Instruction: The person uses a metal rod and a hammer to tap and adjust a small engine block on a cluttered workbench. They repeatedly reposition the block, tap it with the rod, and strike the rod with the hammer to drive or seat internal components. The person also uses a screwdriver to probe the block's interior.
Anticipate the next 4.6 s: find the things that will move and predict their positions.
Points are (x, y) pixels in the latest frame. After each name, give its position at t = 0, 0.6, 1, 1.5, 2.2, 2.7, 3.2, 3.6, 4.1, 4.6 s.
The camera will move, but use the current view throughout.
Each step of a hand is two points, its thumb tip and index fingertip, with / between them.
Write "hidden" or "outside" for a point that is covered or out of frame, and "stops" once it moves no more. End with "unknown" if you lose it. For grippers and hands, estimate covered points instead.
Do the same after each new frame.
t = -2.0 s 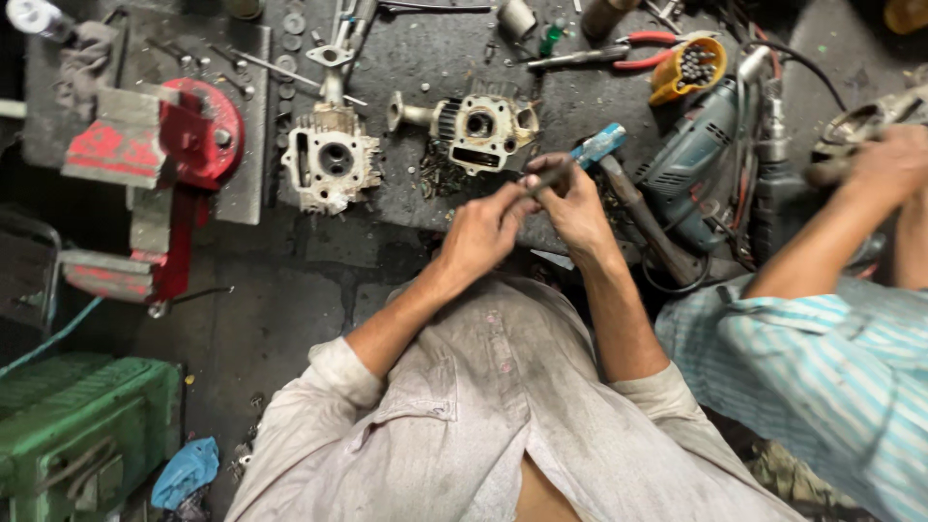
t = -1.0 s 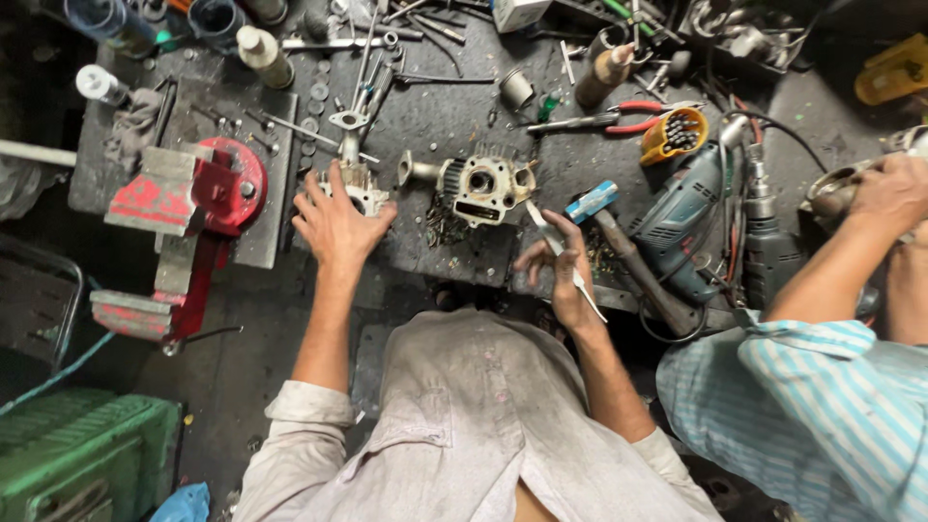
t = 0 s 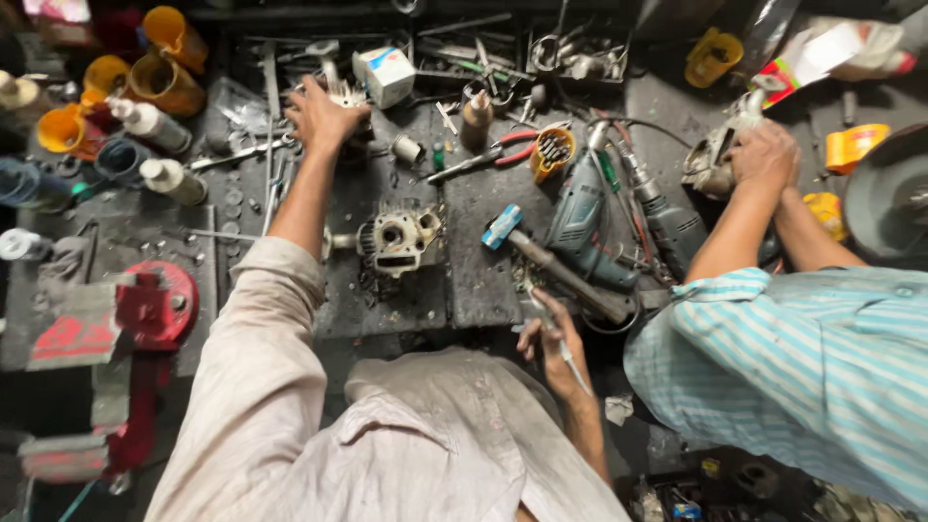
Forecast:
pale metal cylinder head with intake pipe: (344, 110) (334, 129) stops
finned cylinder head with intake pipe: (396, 239) (399, 239) (404, 243) (392, 269) (364, 286) (364, 263) (377, 272) (374, 266) (362, 261) (370, 269)
thin flat metal rod (scraper): (564, 348) (548, 298) (529, 283) (462, 298) (475, 282) (449, 243) (454, 246) (478, 260) (463, 260) (420, 252)
left hand: (383, 103)/(308, 60) (367, 210)/(360, 193) (369, 244)/(352, 244) (390, 293)/(353, 272) (365, 325)/(312, 283) (341, 288)/(320, 252) (378, 294)/(324, 275) (377, 301)/(330, 271) (328, 283)/(308, 227) (378, 288)/(324, 238)
right hand: (557, 334)/(536, 293) (563, 294)/(520, 263) (509, 264)/(493, 257) (435, 296)/(428, 280) (462, 276)/(453, 268) (415, 230)/(417, 230) (435, 256)/(428, 218) (460, 291)/(464, 227) (447, 256)/(449, 245) (401, 260)/(411, 250)

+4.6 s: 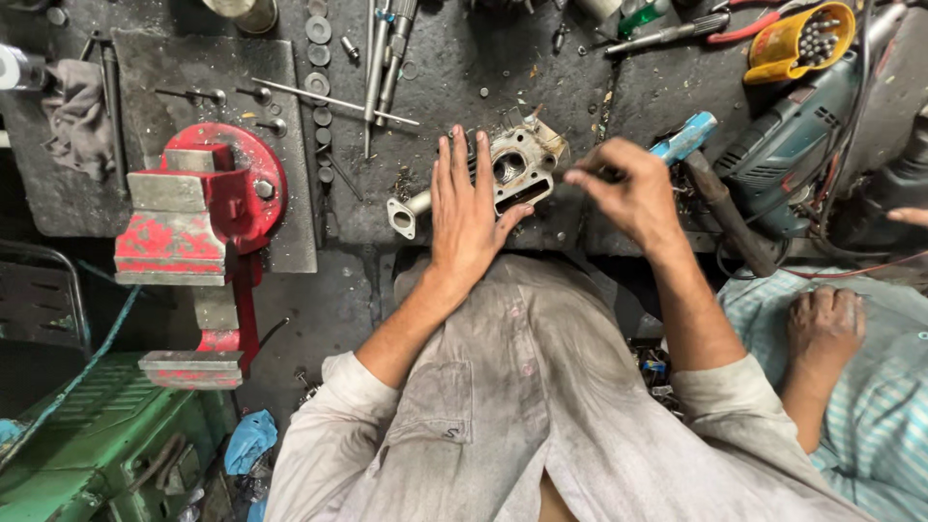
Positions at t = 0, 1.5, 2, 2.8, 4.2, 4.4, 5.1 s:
left hand: (530, 209)/(477, 133) (534, 210)/(476, 124) (537, 206)/(475, 116) (540, 205)/(472, 110) stops
right hand: (569, 179)/(584, 166) (595, 169)/(609, 163) (585, 176)/(602, 174) (579, 183)/(586, 173) (579, 173)/(591, 170) (578, 176)/(591, 171) (571, 189)/(587, 184)

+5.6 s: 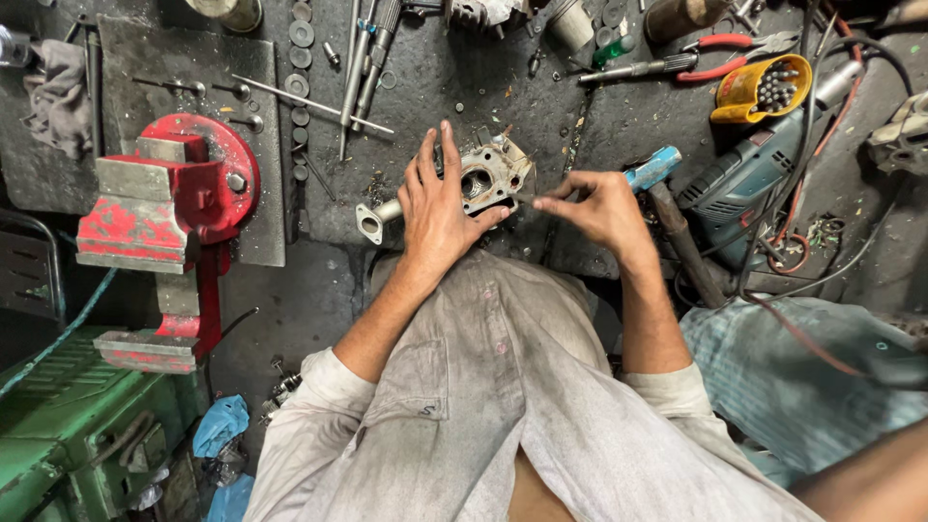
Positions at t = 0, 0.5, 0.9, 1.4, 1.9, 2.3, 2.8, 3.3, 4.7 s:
finned cylinder head with intake pipe: (480, 181) (482, 181) (480, 181) (479, 180) (479, 180) (481, 183) (476, 185) (473, 196) (470, 200)
thin flat metal rod (scraper): (566, 197) (568, 185) (565, 163) (568, 143) (570, 154) (568, 159) (545, 181) (514, 230) (518, 210)
left hand: (507, 219)/(441, 124) (507, 218)/(440, 122) (507, 218)/(442, 123) (508, 216)/(439, 121) (510, 215)/(441, 121) (508, 216)/(439, 121) (483, 232)/(418, 124) (473, 250)/(408, 178) (479, 251)/(432, 189)
right hand: (537, 208)/(551, 199) (543, 194)/(557, 184) (546, 176)/(556, 160) (545, 171)/(551, 153) (548, 179)/(556, 158) (546, 179)/(557, 164) (528, 187)/(540, 168) (502, 218)/(517, 226) (494, 225)/(511, 213)

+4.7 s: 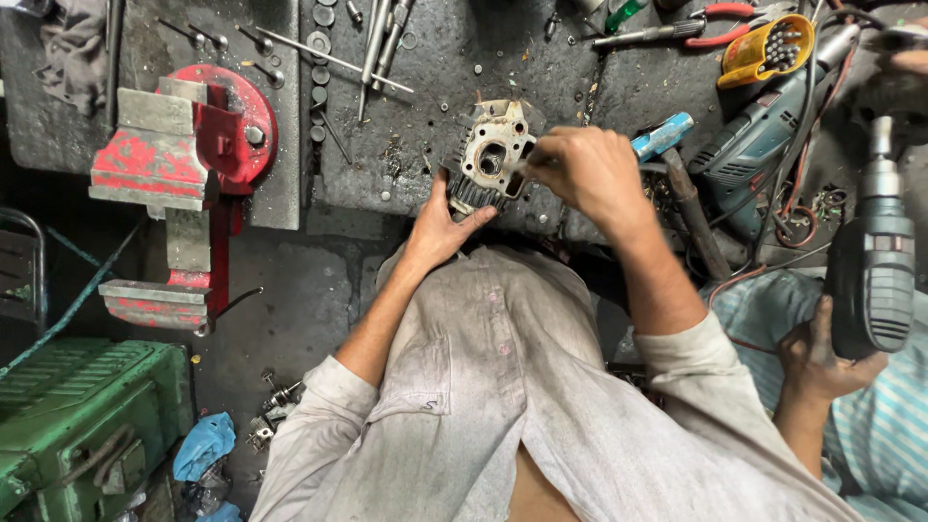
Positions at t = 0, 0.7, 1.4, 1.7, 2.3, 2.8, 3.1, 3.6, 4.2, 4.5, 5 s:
finned cylinder head with intake pipe: (492, 157) (490, 155) (489, 153) (490, 152) (490, 152) (484, 132) (491, 121) (492, 123) (465, 116) (459, 116) (464, 122)
thin flat metal rod (scraper): (542, 158) (520, 145) (546, 130) (521, 144) (595, 92) (609, 155) (597, 159) (626, 127) (590, 139) (559, 123) (553, 146)
left hand: (500, 209)/(450, 151) (500, 206)/(443, 155) (501, 205)/(446, 150) (499, 205)/(442, 149) (489, 202)/(439, 137) (434, 17)/outside (432, 66)/(419, 25) outside (455, 90)/(422, 82) (436, 91)/(432, 75) (437, 93)/(435, 91)
right hand: (519, 173)/(535, 163) (520, 153)/(540, 138) (542, 138)/(556, 121) (523, 153)/(541, 134) (606, 108)/(587, 72) (625, 147)/(622, 87) (602, 173)/(604, 92) (622, 93)/(574, 85) (548, 130)/(553, 137) (511, 118)/(514, 120) (508, 125)/(511, 127)

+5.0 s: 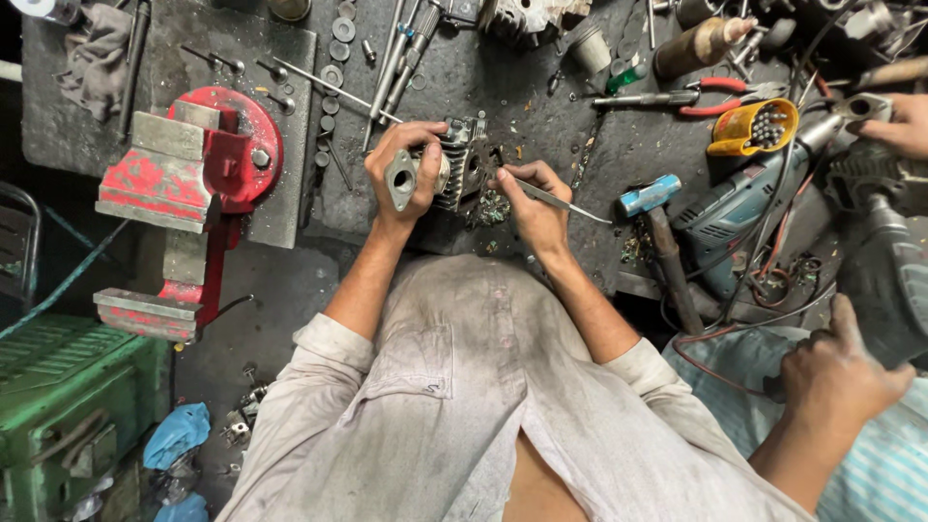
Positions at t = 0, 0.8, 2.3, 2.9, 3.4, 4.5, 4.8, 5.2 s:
thin flat metal rod (scraper): (542, 196) (549, 187) (519, 210) (539, 184) (552, 183) (558, 173) (569, 174) (558, 173)
right hand: (501, 172)/(504, 173) (491, 171)/(501, 181) (489, 184)/(500, 182) (490, 173)/(504, 179) (509, 170)/(520, 180) (517, 145)/(521, 172) (527, 142)/(527, 170) (509, 149)/(517, 175)

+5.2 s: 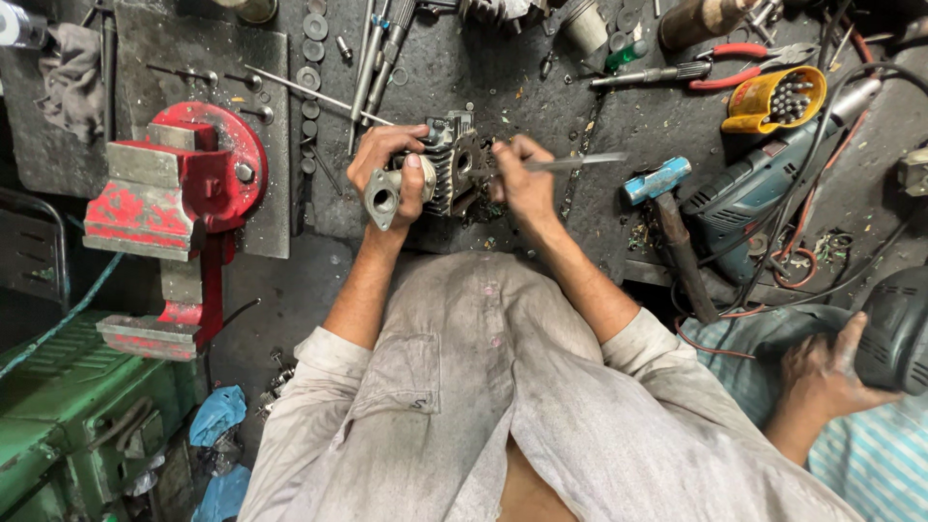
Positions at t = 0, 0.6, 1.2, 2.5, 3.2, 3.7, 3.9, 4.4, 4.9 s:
thin flat metal rod (scraper): (554, 164) (568, 163) (567, 166) (561, 159) (573, 167) (572, 170) (563, 175) stops
right hand: (501, 141)/(510, 168) (516, 130)/(520, 161) (518, 136)/(519, 162) (501, 138)/(515, 167) (519, 133)/(524, 164) (523, 133)/(527, 164) (511, 138)/(517, 169) (518, 137)/(517, 165) (504, 138)/(508, 169)

